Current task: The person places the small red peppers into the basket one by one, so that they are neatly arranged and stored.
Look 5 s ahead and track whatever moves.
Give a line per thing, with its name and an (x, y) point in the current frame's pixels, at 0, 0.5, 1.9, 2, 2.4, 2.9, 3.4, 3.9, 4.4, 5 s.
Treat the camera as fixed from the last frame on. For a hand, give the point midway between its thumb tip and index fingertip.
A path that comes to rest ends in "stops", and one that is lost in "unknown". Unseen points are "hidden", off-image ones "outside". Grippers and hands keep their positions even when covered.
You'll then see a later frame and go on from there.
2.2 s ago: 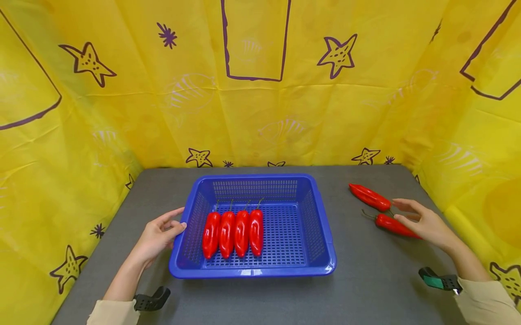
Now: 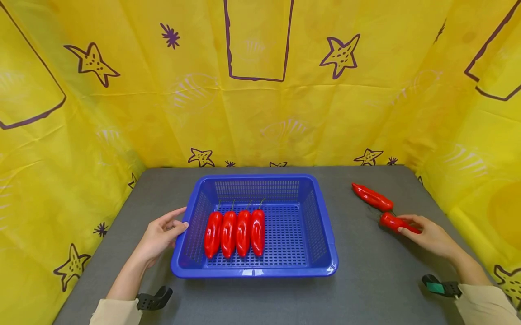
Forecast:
small red pepper: (398, 225) (395, 219) (360, 198) (358, 197) (341, 194) (326, 189) (308, 190) (292, 197) (282, 207) (277, 215)
right hand: (398, 226) (395, 220) (357, 200) (355, 200) (336, 194) (317, 185) (300, 183) (285, 191) (275, 201) (272, 213)

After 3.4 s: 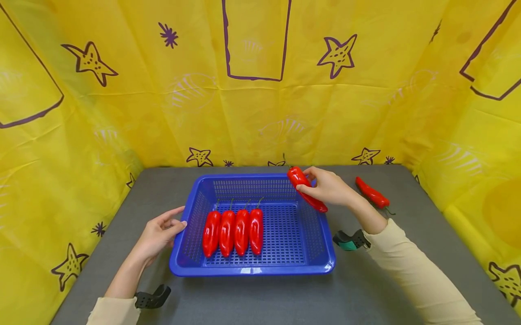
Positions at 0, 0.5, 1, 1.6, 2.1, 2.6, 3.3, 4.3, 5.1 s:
small red pepper: (305, 189) (290, 196) (280, 206) (275, 213) (276, 221) (276, 225) (277, 225) (276, 228) (271, 230)
right hand: (298, 183) (283, 190) (273, 200) (270, 212) (269, 217) (268, 216) (269, 214) (272, 217) (269, 220)

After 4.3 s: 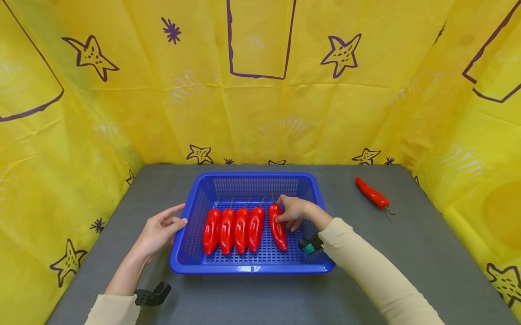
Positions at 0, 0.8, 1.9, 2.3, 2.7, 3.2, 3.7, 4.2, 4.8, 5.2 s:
right hand: (273, 215) (269, 219) (272, 210) (279, 194) (296, 180) (326, 170) (354, 172) (375, 179) (384, 191) (385, 199)

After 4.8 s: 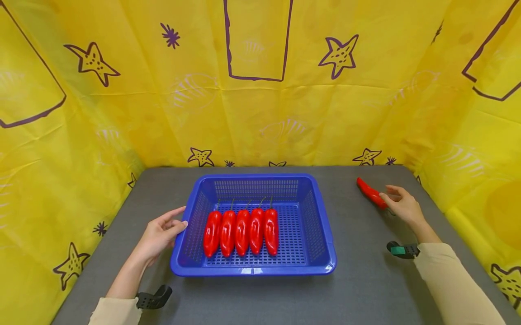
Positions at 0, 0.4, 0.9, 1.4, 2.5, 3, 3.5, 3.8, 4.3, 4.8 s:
small red pepper: (372, 194) (374, 194) (373, 194) (369, 195) (368, 201) stops
right hand: (384, 191) (386, 199) (384, 202) (384, 202) (384, 199) (391, 194) (399, 196) (393, 200) (385, 199) (380, 195)

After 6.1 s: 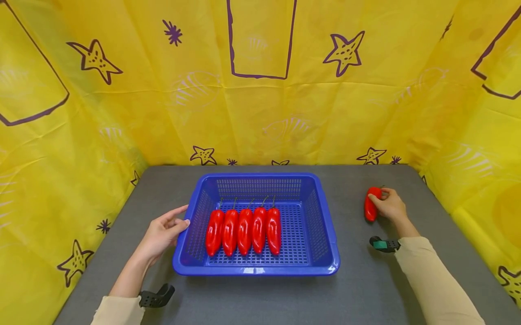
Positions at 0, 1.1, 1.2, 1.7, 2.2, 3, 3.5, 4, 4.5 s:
small red pepper: (371, 204) (372, 202) (371, 202) (367, 195) (355, 191) (329, 194) (311, 200) (298, 207) (292, 215)
right hand: (377, 193) (375, 190) (374, 190) (370, 182) (355, 177) (327, 179) (307, 185) (293, 194) (286, 204)

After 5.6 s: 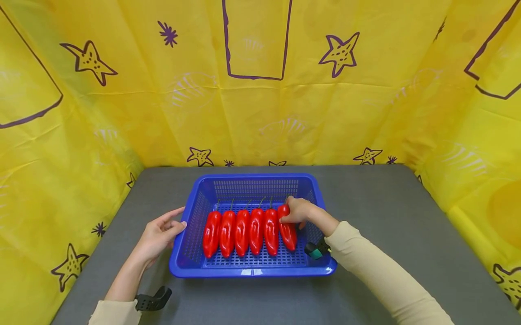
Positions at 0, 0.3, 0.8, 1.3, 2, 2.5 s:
right hand: (280, 216) (281, 217) (281, 221) (281, 220) (281, 207) (286, 203)

